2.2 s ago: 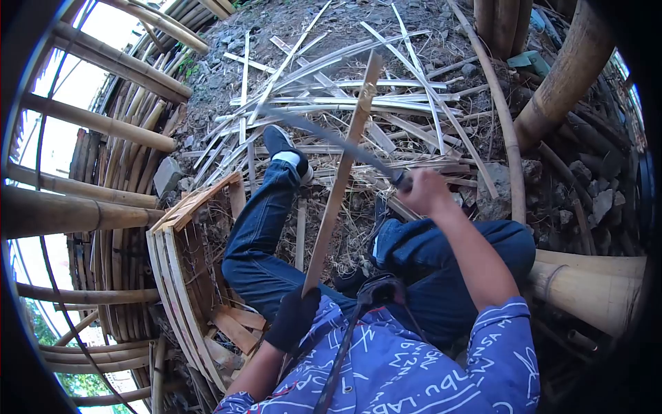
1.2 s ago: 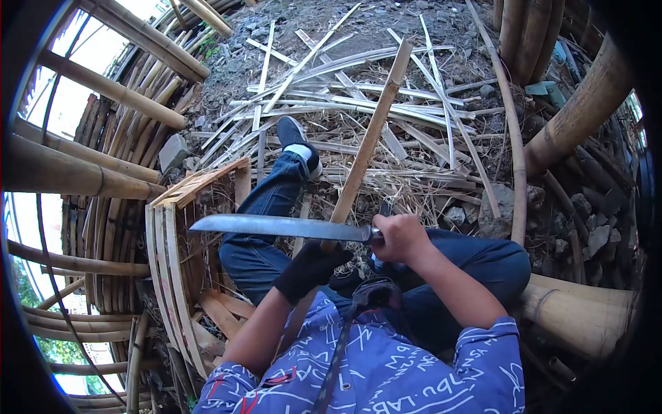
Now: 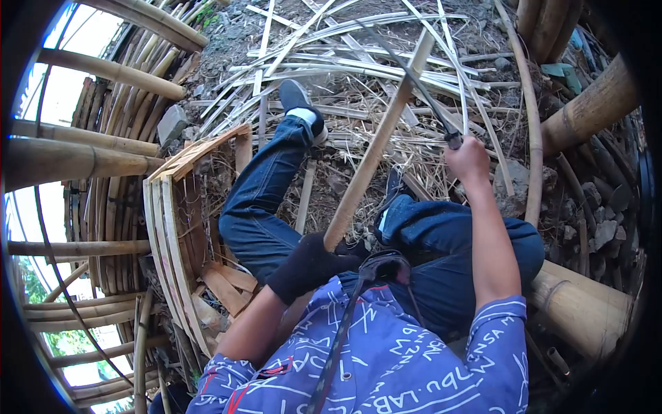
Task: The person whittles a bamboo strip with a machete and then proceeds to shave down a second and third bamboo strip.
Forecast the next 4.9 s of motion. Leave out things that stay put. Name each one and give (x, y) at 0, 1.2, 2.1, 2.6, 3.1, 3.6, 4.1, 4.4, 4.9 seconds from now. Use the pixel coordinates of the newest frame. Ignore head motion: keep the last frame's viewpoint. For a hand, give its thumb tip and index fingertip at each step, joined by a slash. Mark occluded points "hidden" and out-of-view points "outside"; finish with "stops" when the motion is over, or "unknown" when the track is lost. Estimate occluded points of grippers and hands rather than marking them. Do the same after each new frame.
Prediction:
machete: (417, 86) (362, 118) (387, 95) (301, 174) (371, 115) (346, 123) (359, 117) (322, 179) (317, 166)
flat bamboo strip: (357, 188) (346, 188) (347, 198) (334, 180) (349, 206) (334, 198) (339, 195) (340, 193) (336, 188)
left hand: (358, 258)/(337, 262) (357, 245)/(337, 249) (343, 272)/(326, 268) (339, 253)/(326, 254) (351, 268)/(333, 269) (337, 264)/(323, 261) (337, 276)/(320, 274) (334, 274)/(319, 267) (340, 266)/(324, 264)
right hand: (451, 139)/(456, 145) (418, 172)/(423, 167) (432, 155)/(439, 153) (383, 203)/(385, 184) (424, 162)/(427, 155) (417, 170)/(420, 162) (420, 167)/(423, 160) (408, 180)/(410, 166) (407, 181)/(407, 169)

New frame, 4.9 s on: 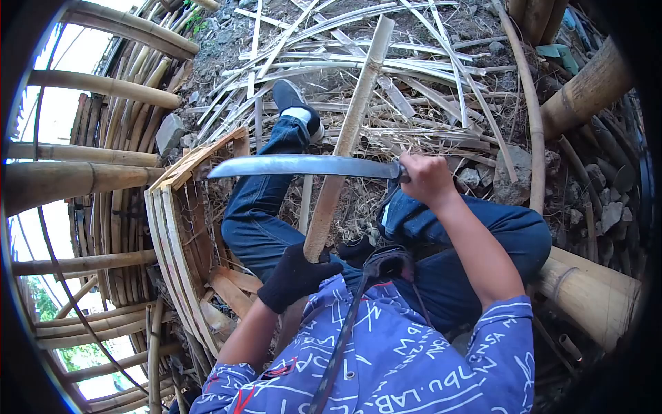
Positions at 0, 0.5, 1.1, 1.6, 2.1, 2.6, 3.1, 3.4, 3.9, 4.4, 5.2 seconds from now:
machete: (312, 165) (318, 148) (322, 140) (332, 126) (304, 191) (321, 174) (347, 114) (305, 213) (299, 177) (317, 162) (311, 166)
flat bamboo strip: (332, 186) (331, 185) (335, 184) (337, 184) (339, 178) (348, 186) (339, 185) (339, 183) (347, 166) (355, 181) (347, 187)
left hand: (341, 265)/(325, 264) (339, 263)/(322, 263) (337, 264)/(319, 263) (334, 268)/(319, 265) (336, 261)/(327, 266) (352, 255)/(338, 256) (337, 261)/(327, 260) (332, 262)/(323, 253) (350, 256)/(336, 249) (367, 251)/(347, 250) (357, 251)/(337, 253)
right hand: (405, 174)/(405, 162) (405, 171)/(407, 165) (411, 160)/(410, 150) (416, 152)/(420, 146) (396, 186)/(400, 178) (408, 173)/(414, 156) (417, 148)/(422, 146) (394, 181)/(394, 175) (397, 177)/(400, 170) (406, 170)/(414, 154) (406, 166)/(407, 160)

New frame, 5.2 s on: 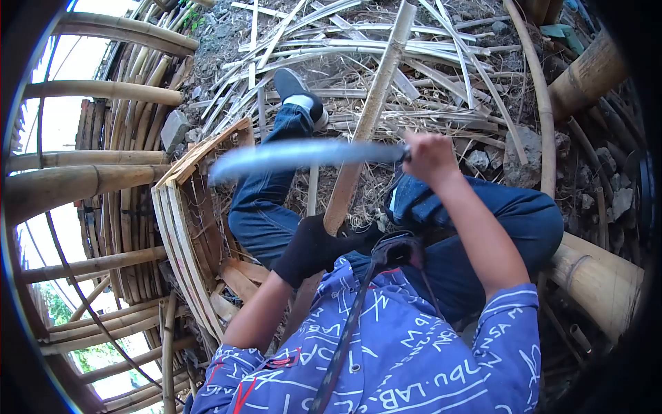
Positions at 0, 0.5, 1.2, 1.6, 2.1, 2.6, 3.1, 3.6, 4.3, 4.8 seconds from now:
machete: (313, 152) (309, 170) (396, 87) (365, 89) (364, 163) (360, 152) (337, 157) (367, 124) (366, 96) (374, 101)
flat bamboo strip: (350, 172) (355, 177) (359, 170) (346, 183) (357, 218) (375, 187) (367, 188) (365, 196) (340, 205) (341, 204)
left hand: (361, 238)/(342, 240) (368, 237)/(346, 237) (364, 231)/(346, 244) (330, 254)/(324, 267) (343, 263)/(333, 270) (380, 202)/(367, 202) (368, 202)/(358, 204) (369, 210)/(361, 206) (344, 226)/(336, 226) (333, 243)/(329, 240)
right hand: (411, 148)/(412, 142) (406, 160)/(408, 152) (433, 126)/(436, 122) (420, 137)/(423, 130) (419, 176)/(415, 169) (417, 175)/(417, 164) (415, 168)/(414, 158) (449, 136)/(450, 132) (457, 114)/(460, 108) (467, 107)/(470, 105)

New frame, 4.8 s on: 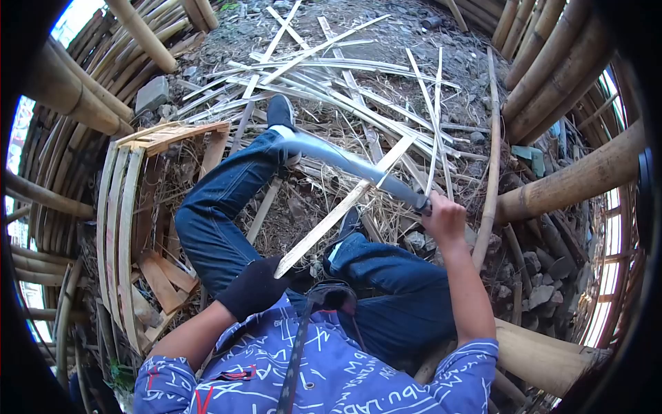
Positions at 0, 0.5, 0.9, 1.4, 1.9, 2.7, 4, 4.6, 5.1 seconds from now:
machete: (360, 167) (408, 149) (448, 119) (313, 188) (316, 195) (311, 199) (340, 154) (326, 157) (337, 154)
flat bamboo strip: (308, 242) (288, 219) (301, 213) (329, 202) (338, 199) (320, 216) (302, 222) (304, 217) (301, 214)
left hand: (292, 274)/(286, 270) (281, 248)/(265, 249) (291, 255)/(281, 268) (306, 254)/(300, 265) (310, 244)/(303, 264) (306, 241)/(291, 259) (286, 249)/(270, 268) (279, 255)/(265, 273) (277, 252)/(265, 266)
right hand: (432, 198)/(435, 197) (442, 194)/(445, 192) (443, 196)/(446, 195) (400, 218)/(404, 210) (400, 215)/(409, 209) (399, 210)/(405, 208) (394, 208)/(399, 206) (385, 214)/(394, 216) (395, 210)/(399, 209)

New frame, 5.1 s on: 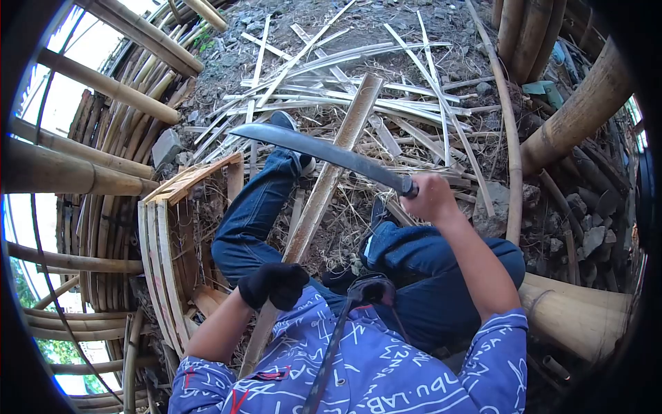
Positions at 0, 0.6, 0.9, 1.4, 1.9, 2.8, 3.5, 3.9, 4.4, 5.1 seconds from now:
machete: (331, 153) (342, 115) (301, 186) (333, 166) (324, 175) (319, 174) (308, 215) (303, 194) (336, 157) (325, 169)
flat bamboo strip: (309, 220) (299, 209) (326, 223) (328, 228) (321, 231) (325, 232) (324, 232) (332, 227) (326, 235) (334, 226)
left hand: (295, 262)/(287, 277) (291, 258)/(285, 271) (322, 257)/(310, 271) (329, 258)/(317, 266) (327, 265)/(312, 271) (325, 276)/(307, 277) (328, 268)/(312, 270) (336, 269)/(317, 271) (325, 276)/(303, 278) (334, 272)/(314, 276)
right hand: (405, 191)/(410, 189) (397, 193)/(409, 191) (387, 211)/(393, 203) (412, 188)/(415, 185) (407, 191)/(414, 189) (406, 193)/(408, 186) (397, 205)/(400, 199) (402, 197)/(406, 196) (413, 188)/(417, 186) (413, 179)/(418, 176)

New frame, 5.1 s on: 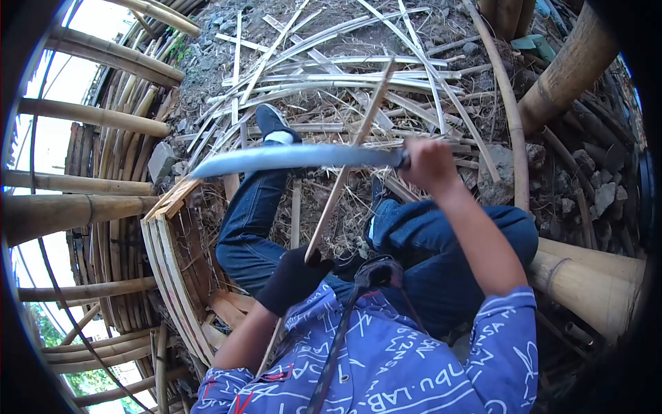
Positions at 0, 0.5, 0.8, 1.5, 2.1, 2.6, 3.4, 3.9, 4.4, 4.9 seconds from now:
machete: (308, 156) (305, 166) (306, 166) (325, 144) (394, 94) (403, 88) (395, 45) (316, 126) (329, 134) (317, 138)
flat bamboo strip: (326, 215) (326, 217) (330, 207) (320, 230) (293, 202) (321, 193) (341, 192) (359, 191) (362, 202) (350, 204)
left hand: (332, 263)/(313, 270) (334, 262)/(315, 271) (335, 265)/(317, 269) (323, 289)/(309, 294) (307, 282)/(295, 286) (305, 247)/(315, 273) (325, 241)/(332, 266) (355, 220)/(350, 243) (363, 235)/(358, 239) (348, 229)/(347, 247)
right hand: (404, 153)/(409, 149) (398, 155)/(405, 159) (403, 158)/(408, 155) (415, 149)/(417, 146) (442, 144)/(446, 138) (428, 139)/(437, 138) (424, 133)/(434, 141) (412, 153)/(419, 143) (423, 146)/(428, 139) (413, 148)/(419, 145)

